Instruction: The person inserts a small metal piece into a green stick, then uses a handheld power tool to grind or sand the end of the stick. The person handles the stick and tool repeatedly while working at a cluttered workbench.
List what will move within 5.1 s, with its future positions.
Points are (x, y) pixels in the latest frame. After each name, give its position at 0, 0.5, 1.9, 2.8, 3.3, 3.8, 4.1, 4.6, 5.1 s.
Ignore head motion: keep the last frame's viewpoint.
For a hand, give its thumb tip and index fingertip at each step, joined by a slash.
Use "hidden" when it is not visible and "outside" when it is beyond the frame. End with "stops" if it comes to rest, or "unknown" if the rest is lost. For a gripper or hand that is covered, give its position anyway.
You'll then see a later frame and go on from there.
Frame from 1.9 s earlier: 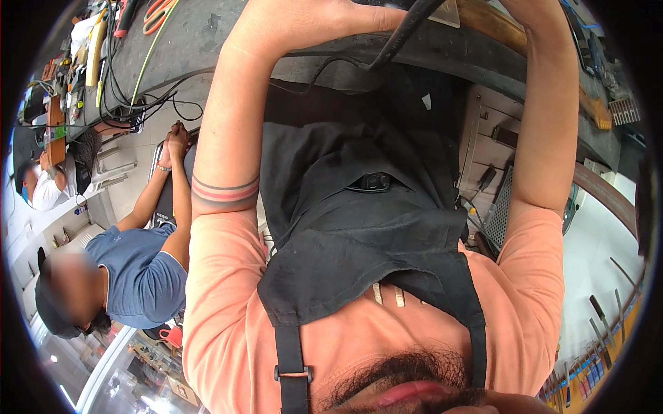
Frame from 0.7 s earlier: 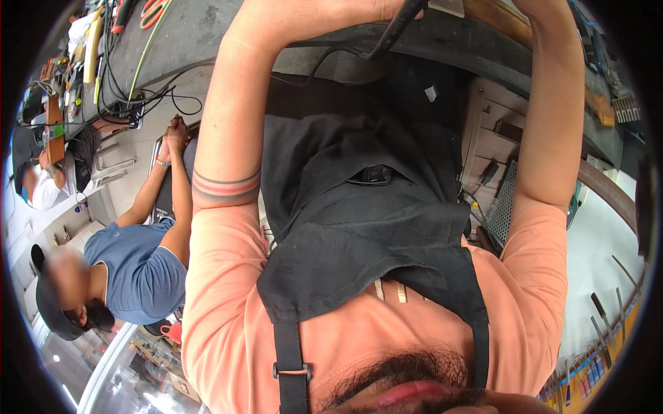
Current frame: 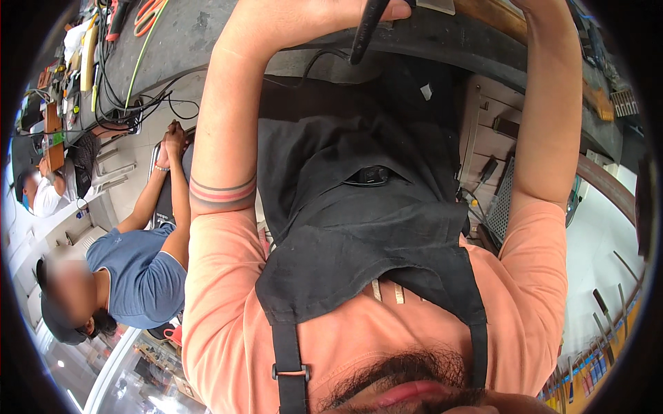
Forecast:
orange and black corded rotary tool with metal base: (371, 19) outside (343, 17) (338, 20) (337, 19) (335, 22) stops

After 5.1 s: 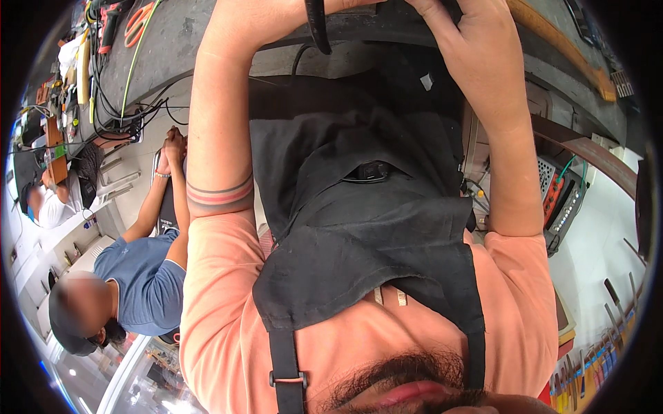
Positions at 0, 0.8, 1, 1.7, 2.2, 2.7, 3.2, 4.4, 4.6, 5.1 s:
orange and black corded rotary tool with metal base: (316, 16) (321, 15) (321, 16) (319, 10) (313, 9) (314, 6) (312, 11) hidden outside outside
left hand: outside outside outside outside outside outside outside (363, 10)/outside outside outside

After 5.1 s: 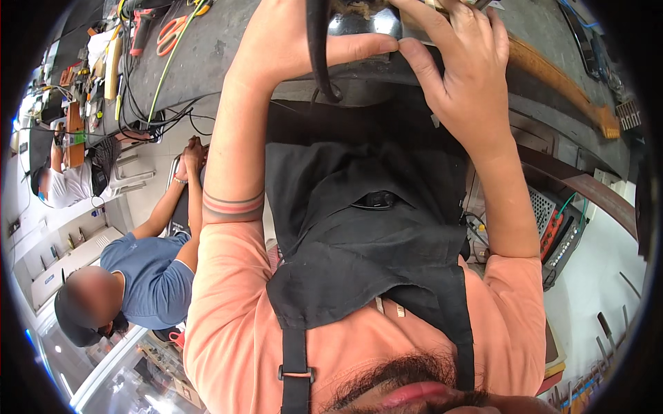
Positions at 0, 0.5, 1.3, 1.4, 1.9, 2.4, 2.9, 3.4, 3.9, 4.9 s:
orange and black corded rotary tool with metal base: (347, 19) (343, 32) (354, 42) (353, 42) (355, 36) (359, 37) (346, 33) (335, 31) (341, 33) (348, 45)
left hand: (389, 43)/outside (391, 37)/outside (393, 32)/outside (393, 32)/outside (396, 31)/outside (400, 34)/outside (387, 31)/outside (382, 29)/outside (382, 30)/outside (397, 38)/outside
right hand: (410, 45)/outside (415, 42)/outside (423, 41)/outside (423, 41)/outside (424, 43)/outside (429, 47)/outside (414, 41)/outside (406, 36)/outside (404, 36)/outside (418, 43)/(411, 3)

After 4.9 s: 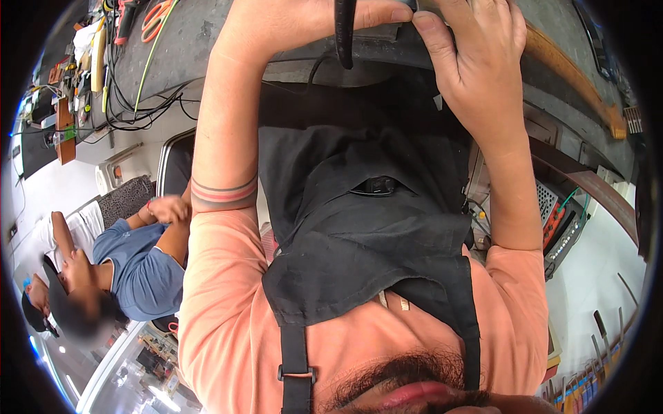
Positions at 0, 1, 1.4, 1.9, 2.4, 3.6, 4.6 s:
orange and black corded rotary tool with metal base: (345, 16) (325, 18) (312, 17) (312, 21) (307, 21) (298, 22) (297, 24)
left hand: (402, 10)/outside (394, 9)/outside (397, 12)/outside (402, 15)/outside (406, 15)/outside (401, 18)/outside (409, 22)/outside

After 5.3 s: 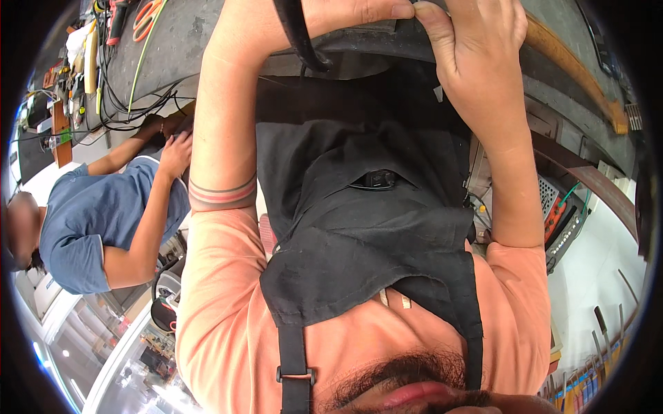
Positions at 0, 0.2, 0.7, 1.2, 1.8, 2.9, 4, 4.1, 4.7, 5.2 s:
orange and black corded rotary tool with metal base: (291, 19) (290, 19) (283, 21) (292, 21) (286, 22) (286, 21) (284, 25) (283, 25) (277, 28) (283, 30)
right hand: (426, 6)/outside (426, 5)/outside (423, 5)/outside (437, 11)/outside stops

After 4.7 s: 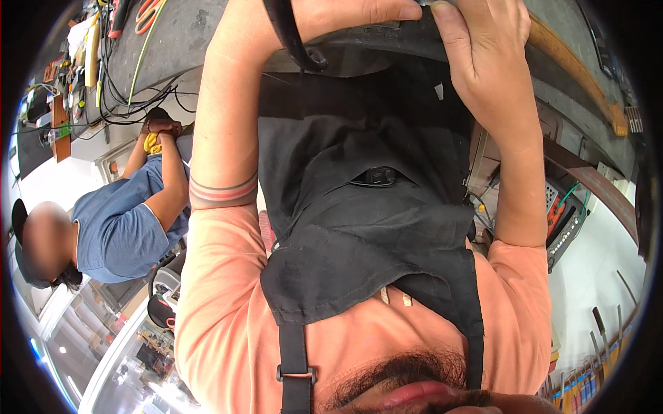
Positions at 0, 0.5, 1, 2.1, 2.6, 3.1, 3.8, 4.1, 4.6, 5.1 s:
orange and black corded rotary tool with metal base: (282, 19) (288, 21) (285, 21) (324, 19) (322, 19) (324, 18) stops
left hand: (412, 10)/outside (411, 11)/outside (407, 12)/outside (407, 3)/outside outside outside (403, 2)/outside outside (403, 6)/outside outside

